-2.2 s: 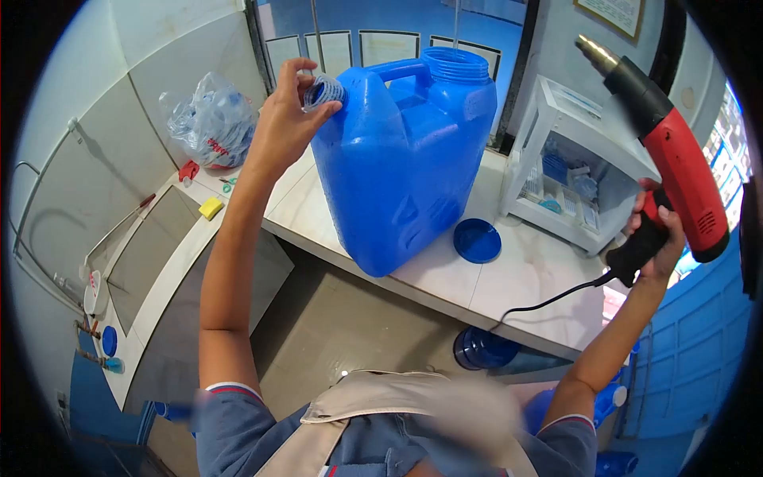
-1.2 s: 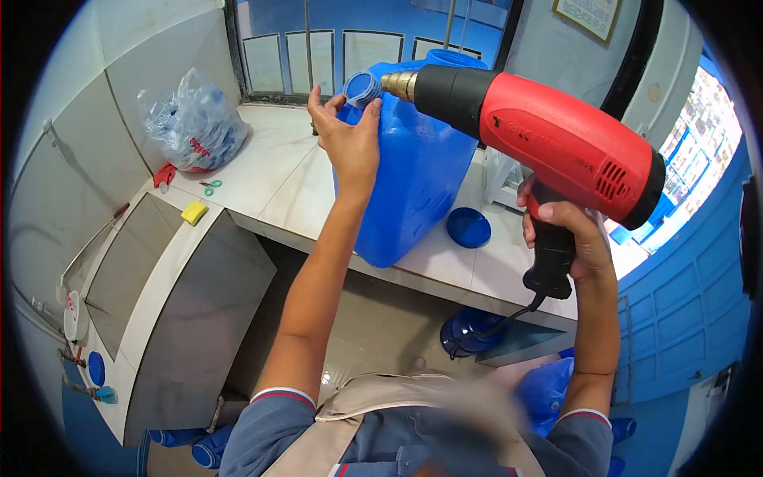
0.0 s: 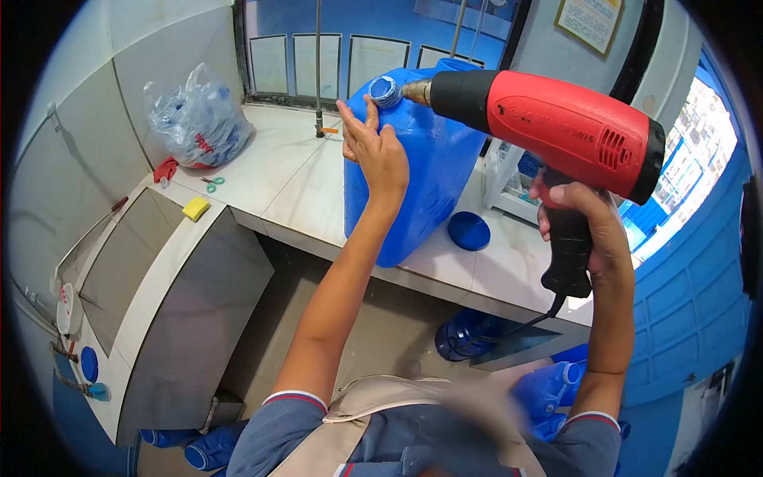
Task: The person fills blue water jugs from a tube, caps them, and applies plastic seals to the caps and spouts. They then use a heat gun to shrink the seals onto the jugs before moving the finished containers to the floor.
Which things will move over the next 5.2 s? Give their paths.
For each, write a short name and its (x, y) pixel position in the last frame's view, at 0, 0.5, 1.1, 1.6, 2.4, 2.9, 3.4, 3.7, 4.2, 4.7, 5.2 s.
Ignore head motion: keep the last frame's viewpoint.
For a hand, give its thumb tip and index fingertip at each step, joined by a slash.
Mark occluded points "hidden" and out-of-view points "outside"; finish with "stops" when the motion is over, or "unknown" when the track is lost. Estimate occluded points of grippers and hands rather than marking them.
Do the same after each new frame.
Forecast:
large blue water jug: (417, 169) (417, 169) (435, 154) (418, 153) (402, 148) (408, 148) (440, 135) stops
red and black heat gun: (548, 122) (586, 131) (577, 113) (571, 118) stops
round blue jug cap: (467, 230) (467, 230) (467, 230) (467, 230) (467, 230) (467, 230) (467, 230) (474, 237) (367, 203) (380, 163) (466, 60)
small plastic spout seal: (384, 92) (384, 92) (372, 94) (330, 102) hidden hidden hidden hidden hidden hidden hidden
left hand: (391, 126)/(343, 103) (394, 98)/(373, 62) (439, 195)/(400, 178) (419, 205)/(386, 197) (342, 112)/(353, 110) (358, 112)/(357, 111) (481, 243)/(480, 215) (493, 255)/(487, 239) (368, 184)/(375, 182) (394, 147)/(388, 152) (498, 73)/(469, 52)
right hand: (560, 193)/(545, 169) (601, 183)/(578, 165) (588, 130)/(588, 124) (496, 104)/(481, 104) (484, 152)/(471, 153) (446, 137)/(437, 141) (449, 122)/(439, 127) (449, 125)/(442, 135) (451, 122)/(443, 132) (453, 159)/(456, 153) (502, 59)/(485, 53)

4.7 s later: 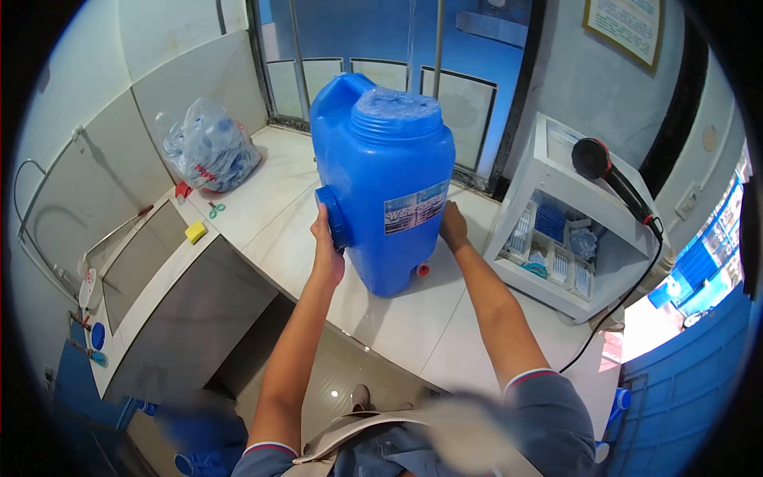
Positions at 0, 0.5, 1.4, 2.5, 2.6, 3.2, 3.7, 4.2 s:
round blue jug cap: (333, 218) (405, 88) (401, 112) (403, 112) (406, 110) (414, 121) (395, 109) (395, 109)
large printed plastic seal band: hidden hidden hidden hidden hidden hidden (523, 228) (541, 225)
left hand: (323, 209)/(329, 210) (412, 108)/(386, 79) (370, 102)/(383, 96) (367, 92)/(345, 95) (372, 96)/(351, 96) (458, 104)/(428, 101) (457, 144)/(465, 120) (497, 270)/(494, 265)
right hand: (441, 210)/(447, 203) (464, 77)/(444, 72) (423, 96)/(411, 95) (435, 82)/(431, 89) (425, 89)/(416, 90) (473, 188)/(458, 179) (519, 231)/(522, 228) (547, 224)/(543, 223)

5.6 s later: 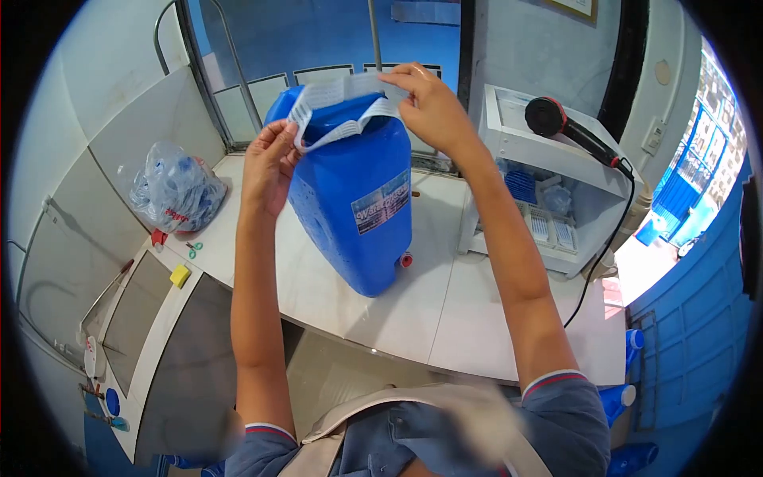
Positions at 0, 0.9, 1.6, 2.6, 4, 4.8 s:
red and black heat gun: (551, 119) (551, 119) (551, 119) (548, 118) (542, 156) (467, 46)
large printed plastic seal band: (343, 113) (347, 122) stops
left hand: (292, 125)/(294, 122) (301, 123)/(296, 104) (300, 134)/(296, 128) (400, 114)/(389, 84) (353, 140)/(302, 129) (351, 142)/(297, 136)
right hand: (414, 100)/(391, 81) (367, 83)/(355, 73) (373, 60)/(362, 73) (570, 138)/(566, 129) (558, 210)/(537, 209) (490, 76)/(487, 91)

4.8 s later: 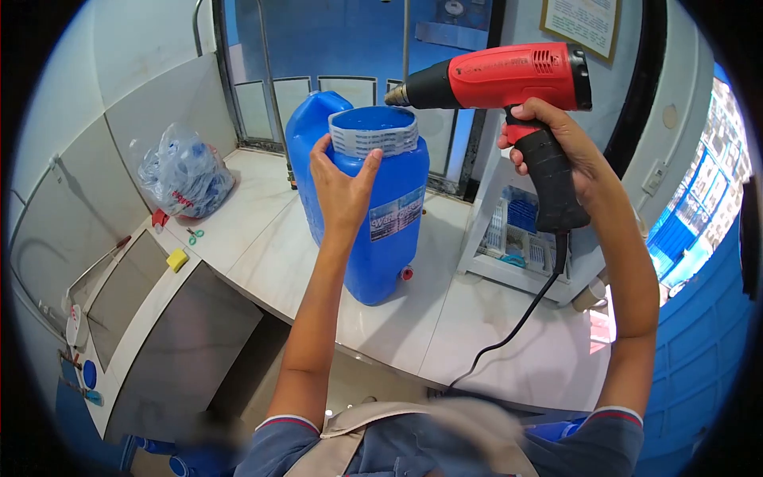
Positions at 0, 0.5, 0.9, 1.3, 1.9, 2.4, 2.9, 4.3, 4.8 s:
red and black heat gun: (501, 81) (447, 52) (524, 81) (561, 103) (568, 144) (445, 276) (438, 280) (418, 136) (303, 282)
left hand: (381, 152)/(329, 138) (381, 156)/(329, 139) (380, 156)/(333, 145) (379, 155)/(334, 144) (376, 156)/(334, 145) (312, 195)/(306, 174) (291, 170)/(317, 145) (218, 185)/(242, 163) (231, 198)/(264, 178)
right hand: (518, 111)/(512, 123) (479, 86)/(476, 97) (562, 131)/(547, 143) (586, 142)/(571, 149) (581, 183)/(563, 192) (449, 320)/(442, 301) (412, 333)/(424, 306) (450, 227)/(458, 197) (319, 328)/(336, 296)

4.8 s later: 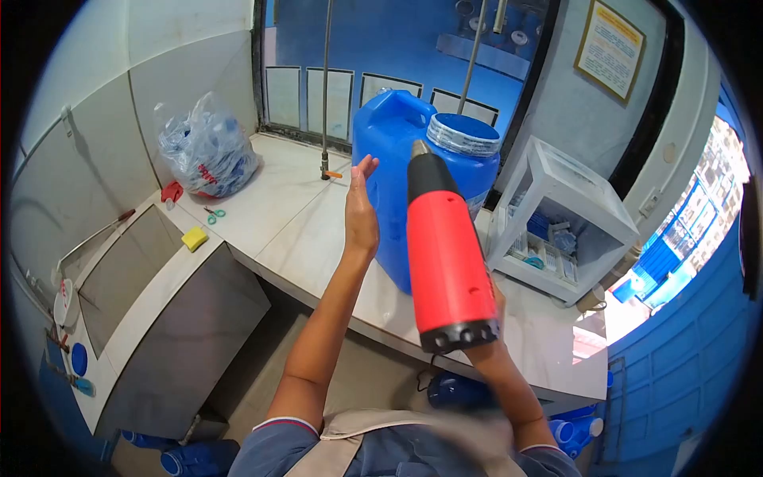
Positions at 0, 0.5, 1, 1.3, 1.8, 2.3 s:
large blue water jug: (399, 191) (399, 191) (399, 191) (399, 191) (399, 191) (425, 190)
red and black heat gun: (445, 253) (532, 265) (612, 184) (587, 175) stops
left hand: (354, 169)/(373, 157) (413, 126)/(420, 117) (510, 133)/(483, 109) (504, 156)/(483, 121) (507, 150)/(495, 122) (418, 118)/(427, 113)
right hand: (443, 298)/(457, 270) (512, 318)/(526, 288) (608, 206)/(611, 203) (592, 190)/(594, 181) (541, 224)/(531, 217) (470, 243)/(455, 239)

